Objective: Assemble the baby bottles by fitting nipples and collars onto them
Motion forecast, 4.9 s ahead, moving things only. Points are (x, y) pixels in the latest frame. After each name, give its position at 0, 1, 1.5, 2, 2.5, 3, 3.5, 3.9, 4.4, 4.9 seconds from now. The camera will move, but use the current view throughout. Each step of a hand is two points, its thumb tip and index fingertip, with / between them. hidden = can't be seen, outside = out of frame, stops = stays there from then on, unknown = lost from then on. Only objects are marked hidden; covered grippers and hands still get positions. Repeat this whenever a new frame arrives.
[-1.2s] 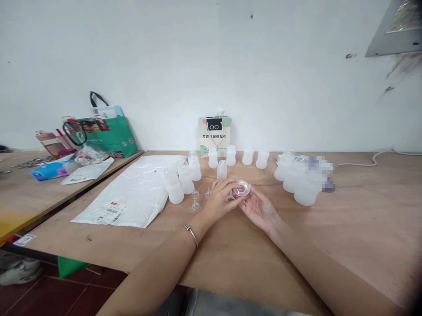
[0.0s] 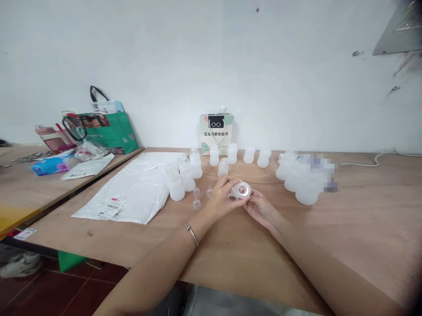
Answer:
frosted baby bottle: (232, 154) (232, 154) (232, 154) (232, 154) (232, 154) (231, 154) (237, 156) (248, 196) (247, 192) (251, 192)
collar ring with clear nipple: (242, 190) (243, 194) (241, 188) (263, 184) (234, 187) (227, 181) (224, 177) (227, 176) (236, 182) (235, 184)
left hand: (246, 196)/(245, 182) (251, 201)/(244, 187) (247, 195)/(243, 181) (238, 187)/(237, 175) (233, 184)/(235, 181) (226, 179)/(229, 172) (228, 178)/(228, 169) (225, 173)/(229, 171) (239, 183)/(235, 168) (239, 191)/(241, 180)
right hand: (242, 194)/(242, 188) (241, 196)/(242, 191) (248, 184)/(239, 181) (257, 182)/(258, 179) (249, 175)/(247, 173) (232, 150)/(233, 144) (240, 153)/(246, 146) (244, 195)/(255, 180) (242, 199)/(244, 189) (244, 198)/(244, 183)

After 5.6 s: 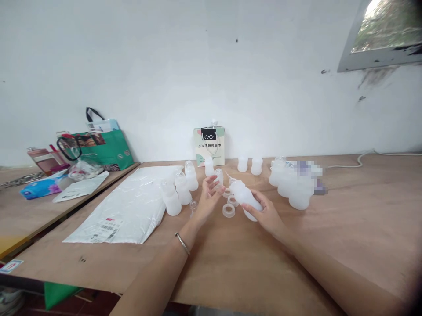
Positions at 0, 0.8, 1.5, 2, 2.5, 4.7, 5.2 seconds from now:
frosted baby bottle: (248, 202) (248, 217) (252, 198) (247, 201) (245, 203) hidden (318, 206)
collar ring with clear nipple: (236, 187) (233, 197) (247, 182) (239, 186) (236, 189) hidden (325, 194)
clear dome cap: (219, 175) (219, 175) (219, 175) (217, 174) (222, 172) hidden (329, 187)
left hand: (224, 187)/(217, 178) (236, 194)/(238, 194) (211, 194)/(213, 189) (222, 178)/(214, 169) (218, 168)/(216, 161) (233, 191)/(235, 180) (220, 184)/(228, 181)
right hand: (242, 203)/(242, 191) (244, 205)/(236, 213) (248, 196)/(250, 187) (242, 201)/(243, 191) (240, 205)/(240, 193) unknown

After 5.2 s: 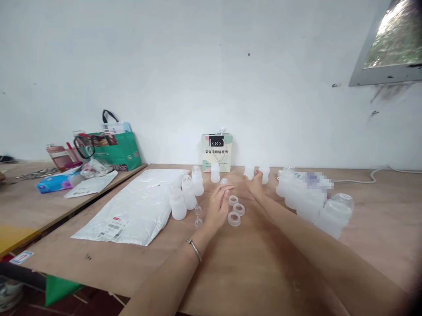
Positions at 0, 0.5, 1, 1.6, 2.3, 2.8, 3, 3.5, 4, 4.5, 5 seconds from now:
frosted baby bottle: (249, 171) (246, 173) (257, 190) (265, 201) stops
frosted collar ring: (234, 219) (234, 219) (234, 219) (234, 219) (240, 207) (246, 205) (244, 203) (245, 213) (243, 212) (244, 217) (241, 211)
clear silicone nipple: hidden hidden hidden hidden (228, 191) (240, 203) (243, 203) (245, 213) (243, 212) (244, 216) (242, 211)
left hand: (229, 192)/(237, 189) (220, 186)/(227, 183) (222, 203)/(226, 200) (214, 208)/(216, 208) (228, 192)/(232, 189) (243, 207)/(244, 203) (247, 216)/(244, 203) (249, 221)/(248, 203) (248, 219)/(240, 210) (250, 222)/(243, 212) (247, 219)/(241, 206)
right hand: (243, 174)/(247, 169) (241, 169)/(244, 168) (251, 196)/(259, 191) (254, 222)/(255, 214) (245, 207)/(242, 208) (251, 206)/(247, 202) (251, 205)/(246, 202) (244, 217)/(243, 209) (244, 218)/(247, 215) (243, 220)/(242, 214) (246, 212)/(246, 213)

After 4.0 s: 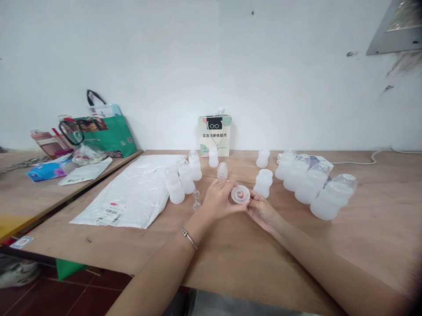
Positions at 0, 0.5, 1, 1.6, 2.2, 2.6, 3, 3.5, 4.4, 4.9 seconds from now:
frosted baby bottle: (262, 183) (262, 183) (262, 183) (263, 184) (248, 185) (247, 188) (249, 191) (252, 188) (246, 197) (250, 193)
frosted collar ring: (241, 195) (242, 199) (238, 194) (224, 176) (222, 174) (229, 179) (231, 178) (236, 174) (233, 185) (246, 176)
clear silicone nipple: (240, 195) (242, 198) (239, 194) (223, 172) (220, 172) (222, 176) (225, 174) (229, 169) (227, 180) (242, 168)
left hand: (245, 201)/(238, 193) (247, 204)/(241, 194) (244, 201)/(238, 189) (230, 178)/(231, 176) (222, 172)/(226, 173) (228, 177)/(231, 174) (231, 179)/(234, 170) (225, 173)/(225, 170) (237, 184)/(237, 185) (214, 164)/(221, 162)
right hand: (241, 200)/(244, 197) (240, 202)/(239, 197) (244, 194)/(244, 196) (255, 187)/(277, 174) (246, 195)/(252, 181) (249, 196)/(248, 181) (245, 195)/(246, 188) (249, 195)/(256, 183) (240, 205)/(242, 195) (243, 197)/(243, 186)

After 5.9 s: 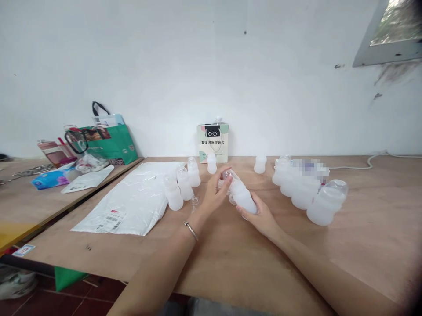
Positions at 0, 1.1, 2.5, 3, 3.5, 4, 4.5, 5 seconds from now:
frosted baby bottle: (243, 197) (257, 178) (243, 168) stops
frosted collar ring: (235, 185) (257, 168) (244, 160) stops
clear silicone nipple: (230, 179) (257, 161) (244, 154) stops
clear silicone nipple: (194, 211) (194, 211) hidden (230, 185) (234, 192) (237, 195) (237, 199) (238, 200)
clear dome cap: (228, 177) (257, 161) (244, 154) stops
left hand: (229, 177)/(230, 167) (213, 175)/(211, 165) (199, 207)/(204, 210) (230, 188)/(234, 184) (233, 196)/(236, 192) (241, 204)/(239, 195) (243, 207)/(242, 193) (245, 208)/(242, 192)
right hand: (239, 206)/(240, 196) (250, 181)/(255, 176) (233, 200)/(236, 194) (243, 196)/(237, 193) (241, 195)/(236, 192) (241, 196)/(239, 194) (238, 199)/(238, 197) (238, 200)/(236, 197)

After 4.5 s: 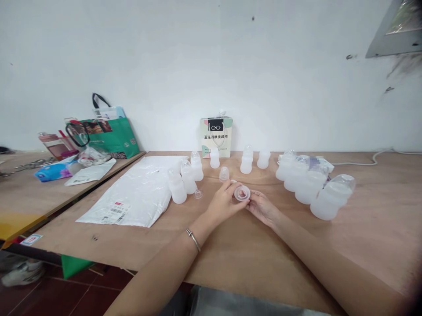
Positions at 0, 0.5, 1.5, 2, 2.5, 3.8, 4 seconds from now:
frosted baby bottle: (264, 159) (264, 159) (264, 159) (264, 159) (263, 157) (256, 191) (256, 191)
frosted collar ring: (242, 193) (242, 194) (243, 196) (229, 186) (226, 179) (236, 183) (236, 184)
clear silicone nipple: (242, 193) (242, 194) (244, 195) (228, 188) (227, 183) stops
left hand: (247, 201)/(247, 187) (249, 202)/(246, 186) (250, 201)/(249, 190) (236, 191)/(235, 180) (236, 189)/(234, 176) (237, 184)/(237, 181) (235, 183)/(236, 180)
right hand: (242, 193)/(242, 191) (242, 193)/(240, 191) (242, 194)/(243, 193) (257, 168)/(264, 163) (256, 155)/(260, 152) (255, 199)/(251, 183) (256, 199)/(251, 184)

